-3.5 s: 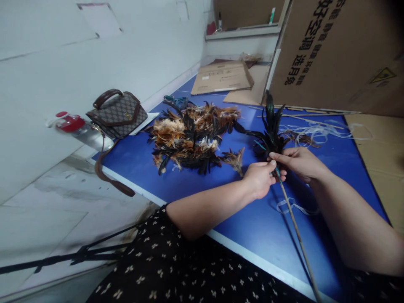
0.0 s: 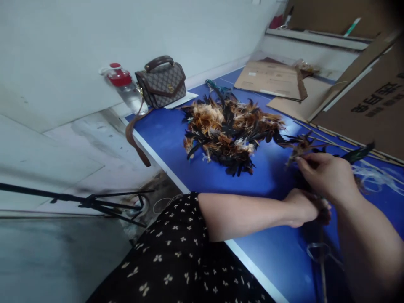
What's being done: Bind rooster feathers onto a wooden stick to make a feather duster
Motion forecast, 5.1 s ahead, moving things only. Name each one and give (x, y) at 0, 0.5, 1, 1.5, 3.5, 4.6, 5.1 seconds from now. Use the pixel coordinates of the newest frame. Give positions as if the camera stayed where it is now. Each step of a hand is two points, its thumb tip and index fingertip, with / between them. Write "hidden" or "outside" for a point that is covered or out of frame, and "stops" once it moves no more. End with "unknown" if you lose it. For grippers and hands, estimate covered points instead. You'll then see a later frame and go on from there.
wooden stick with black feathers: (322, 210) (321, 207) (321, 203) (317, 192) stops
white binding string: (322, 253) (322, 253) (322, 253) (322, 253) hidden (326, 212) hidden
right hand: (298, 161)/(300, 162) (253, 153)/(247, 150) (280, 144)/(277, 142) (345, 213)/(329, 208) unknown

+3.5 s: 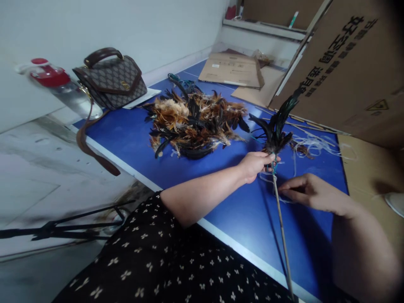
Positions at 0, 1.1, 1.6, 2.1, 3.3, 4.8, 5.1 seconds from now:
wooden stick with black feathers: (274, 167) (272, 165) (273, 165) (279, 170) (289, 172) (310, 153) (309, 156)
white binding string: hidden (280, 178) hidden hidden (290, 177) (329, 143) (325, 143)
left hand: (279, 155)/(279, 159) (277, 152)/(277, 158) (284, 156)/(276, 162) (286, 167)/(275, 176) (282, 170)/(286, 176) (314, 149)/(313, 159) (320, 150)/(314, 161)

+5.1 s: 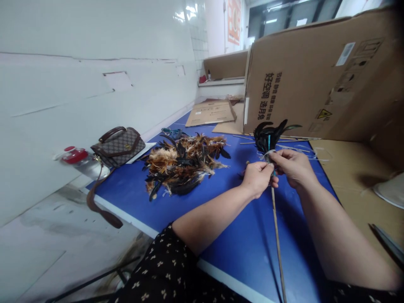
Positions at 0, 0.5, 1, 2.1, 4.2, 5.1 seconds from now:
right hand: (266, 151)/(274, 160) (268, 153)/(274, 163) (268, 159)/(277, 166) (273, 159)/(281, 165) (265, 157)/(275, 165) (274, 150)/(280, 155)

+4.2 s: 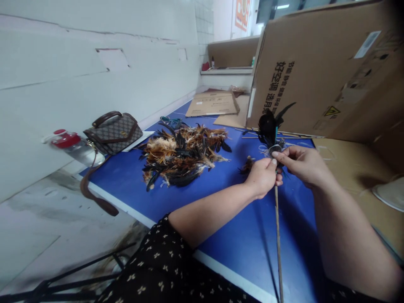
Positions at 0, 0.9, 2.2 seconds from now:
white binding string: (275, 151) (277, 152) (290, 166)
left hand: (277, 159)/(279, 166) (278, 162)/(279, 168) (288, 160)/(286, 168)
right hand: (270, 152)/(279, 161) (281, 145)/(285, 151) (301, 166)/(297, 178)

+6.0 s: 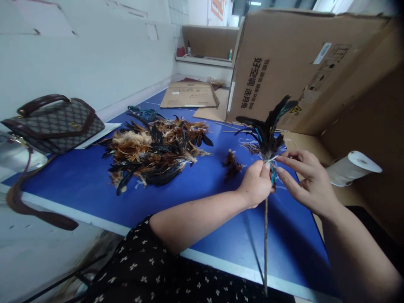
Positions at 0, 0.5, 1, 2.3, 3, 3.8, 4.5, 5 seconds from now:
wooden stick with black feathers: hidden hidden (268, 170) (269, 172) (265, 164) (263, 155) (267, 158) (267, 159)
white binding string: (273, 161) (273, 164) (275, 165) (276, 169) (271, 159) (270, 150) (272, 153) (270, 157)
right hand: (277, 170)/(274, 161) (279, 162)/(278, 168) (285, 164)/(282, 169) (284, 168)/(282, 173) (274, 163)/(274, 160) (275, 154)/(277, 149) (274, 153)/(273, 151) (273, 157)/(272, 157)

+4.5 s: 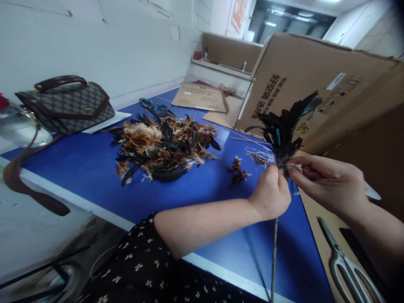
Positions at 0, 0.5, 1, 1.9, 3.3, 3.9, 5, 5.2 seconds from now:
wooden stick with black feathers: (280, 171) (279, 172) (280, 175) (287, 177) (283, 181) (284, 183) (278, 187) (275, 189)
white binding string: (288, 167) (285, 171) (287, 172) (290, 173) (285, 185) (282, 189) (277, 192) (274, 195)
left hand: (284, 172)/(283, 179) (283, 173)/(281, 179) (284, 178)/(282, 181) (302, 172)/(293, 180) (293, 178)/(289, 183) (293, 181)/(280, 179) (283, 188)/(273, 183) (276, 189)/(270, 185)

